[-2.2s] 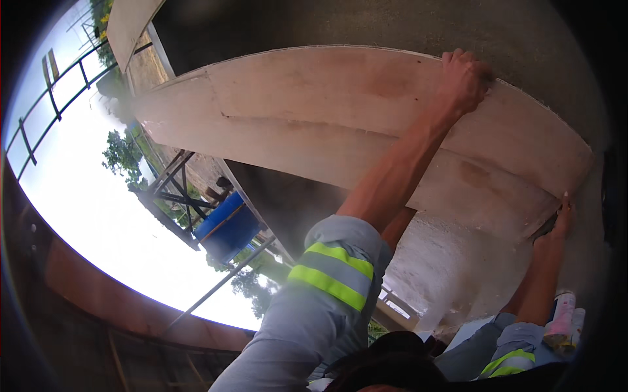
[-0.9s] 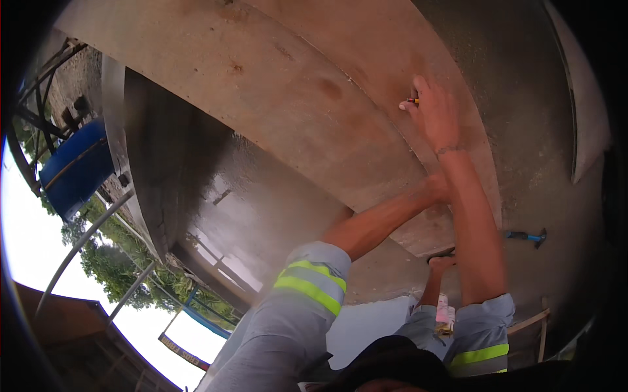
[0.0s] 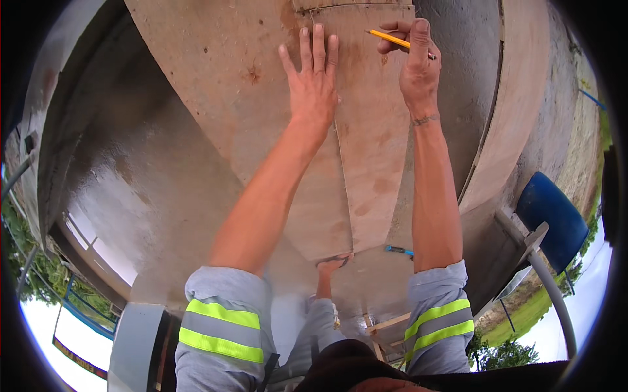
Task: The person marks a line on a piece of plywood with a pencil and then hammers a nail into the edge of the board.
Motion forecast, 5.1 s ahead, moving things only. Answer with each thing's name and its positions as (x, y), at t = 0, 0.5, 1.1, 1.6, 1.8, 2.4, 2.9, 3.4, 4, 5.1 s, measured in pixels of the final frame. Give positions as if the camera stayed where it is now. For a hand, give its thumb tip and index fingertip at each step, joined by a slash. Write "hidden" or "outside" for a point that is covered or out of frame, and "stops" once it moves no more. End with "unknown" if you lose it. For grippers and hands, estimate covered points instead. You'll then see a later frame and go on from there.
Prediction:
narrow plywood board: (371, 108) (370, 109) (369, 111) (369, 114) (369, 114) (367, 114) (366, 114) (369, 130) (455, 247) (437, 357)
yellow pencil: (397, 41) (374, 11) hidden hidden hidden hidden (416, 31) (410, 130) (454, 309) hidden
right hand: (413, 23)/(384, 27) (346, 2)/(350, 2) (341, 1)/(347, 5) (340, 1)/(346, 5) (340, 1)/(346, 6) (340, 1)/(346, 2) (398, 24)/(386, 18) (407, 120)/(412, 113) (461, 299)/(459, 290) (418, 371)/(419, 369)

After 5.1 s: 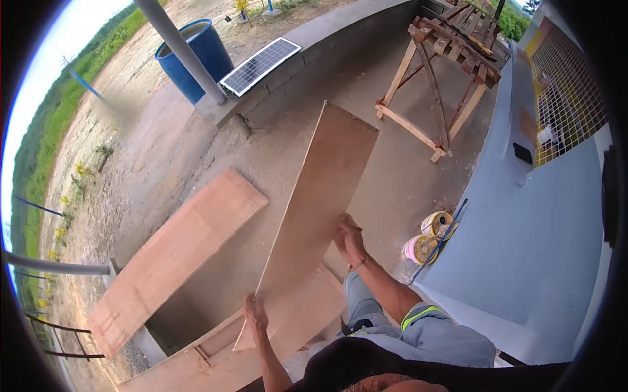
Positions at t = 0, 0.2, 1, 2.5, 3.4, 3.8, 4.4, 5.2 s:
narrow plywood board: (309, 211) (330, 229) (311, 180) (441, 43) (474, 81) (467, 94) (471, 79) (455, 79)
left hand: (260, 295)/(258, 296) (281, 277)/(276, 279) (264, 222)/(256, 228) (447, 21)/(440, 15) (495, 81)/(499, 80) (462, 48)/(461, 49) (462, 70)/(458, 72) (434, 75)/(435, 80)
right hand: (342, 219)/(339, 218) (385, 208)/(379, 209) (421, 205)/(414, 210) (516, 148)/(514, 153) (433, 137)/(427, 141) (442, 144)/(434, 145) (455, 143)/(450, 145) (472, 168)/(467, 167)

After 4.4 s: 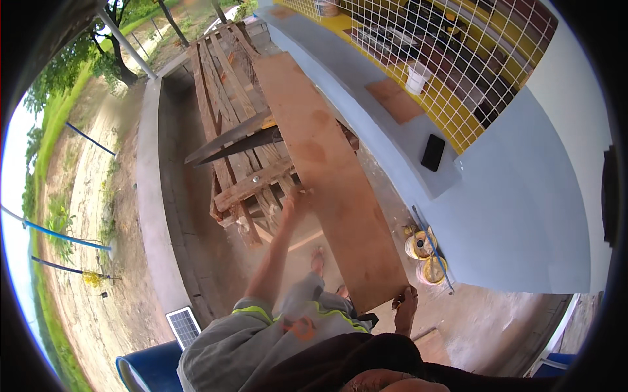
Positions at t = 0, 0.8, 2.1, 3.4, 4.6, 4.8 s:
narrow plywood board: (329, 181) (326, 219) (536, 387) outside outside outside
left hand: (311, 190)/(308, 190) (310, 246)/(311, 240) (513, 381)/(519, 371) outside outside outside
right hand: (410, 288)/(404, 285) (446, 296)/(439, 293) (343, 391)/(344, 387) outside outside outside

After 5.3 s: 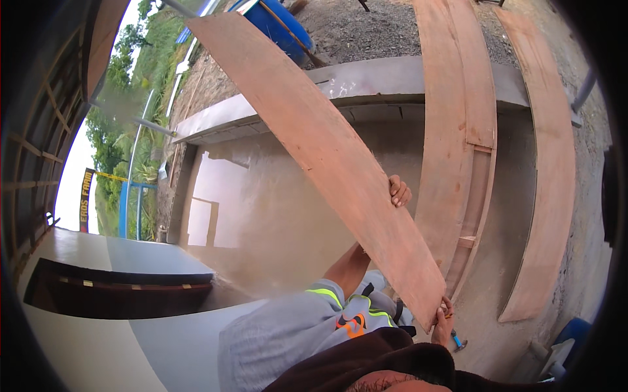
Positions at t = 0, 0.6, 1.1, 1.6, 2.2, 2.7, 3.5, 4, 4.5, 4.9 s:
narrow plywood board: (329, 157) (346, 164) (388, 134) (472, 126) (453, 247) (452, 235) (469, 242) (466, 244) stops
yellow pencil: hidden hidden (473, 275) (456, 317) (421, 312) (416, 327) stops
blue-handled claw hammer: (456, 340) (456, 340) (456, 340) (456, 340) (456, 340) (456, 340) (455, 309) (461, 269) (462, 276) (461, 282)
left hand: (387, 185)/(391, 193) (388, 187)/(394, 195) (386, 175)/(402, 186) (412, 166)/(407, 174) (436, 233)/(422, 227) (444, 227)/(435, 223) (465, 230)/(455, 222) (461, 236)/(456, 223) stops
right hand: (440, 309)/(444, 298) (441, 313)/(445, 305) (459, 257)/(473, 237) (455, 316)/(456, 311) (425, 314)/(426, 312) (447, 323)/(443, 328) (447, 300)/(450, 301) (451, 268)/(451, 268) (451, 275)/(451, 274) (452, 279)/(452, 278)

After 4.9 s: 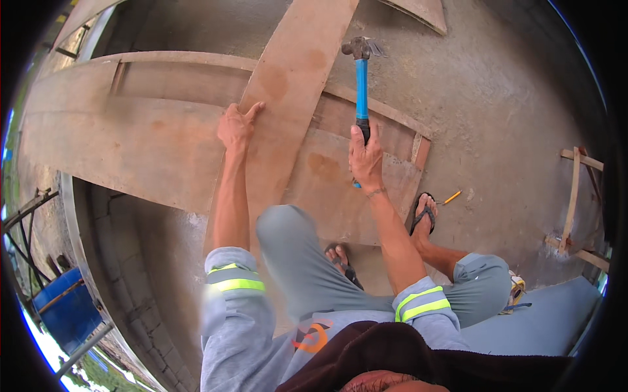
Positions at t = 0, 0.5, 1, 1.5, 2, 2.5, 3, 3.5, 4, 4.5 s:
narrow plywood board: (287, 93) (286, 87) (309, 80) (285, 147) (289, 159) (295, 160) (304, 162) (305, 159) (299, 169) (301, 166)
blue-handled claw hammer: (362, 103) (388, 127) (399, 169) (378, 208) (406, 233) (351, 143) (363, 153) (352, 159) stops
left hand: (264, 105)/(241, 120) (265, 98)/(242, 108) (285, 92)/(261, 95) (273, 166)/(267, 164) (285, 190)/(303, 163) (303, 158)/(297, 129) (313, 142)/(302, 130) (312, 141)/(306, 130) (315, 132)/(306, 129) (314, 131)/(305, 126)
right hand: (352, 128)/(354, 127) (388, 152)/(384, 152) (397, 204)/(402, 180) (376, 221)/(386, 208) (404, 252)/(404, 250) (355, 162)/(358, 131) (364, 179)/(369, 149) (360, 192)/(361, 167) (355, 193)/(358, 171) (358, 189)/(362, 165)

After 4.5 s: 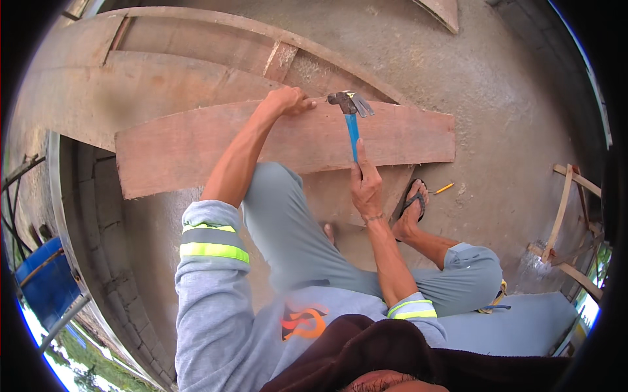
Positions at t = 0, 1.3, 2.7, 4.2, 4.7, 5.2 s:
narrow plywood board: (297, 137) (310, 129) (276, 107) (278, 102) stops
blue-handled claw hammer: (354, 137) (400, 164) (333, 149) (345, 184) (346, 183) (361, 171)
left hand: (315, 103)/(306, 98) (322, 109)/(310, 99) (262, 135)/(256, 111) (306, 138)/(316, 139) (322, 128)/(318, 125) (321, 135)/(316, 132)
right hand: (355, 165)/(363, 140) (404, 180)/(398, 154) (319, 137)/(328, 142) (349, 221)/(351, 217) (357, 207)/(357, 200) (377, 173)/(377, 173)

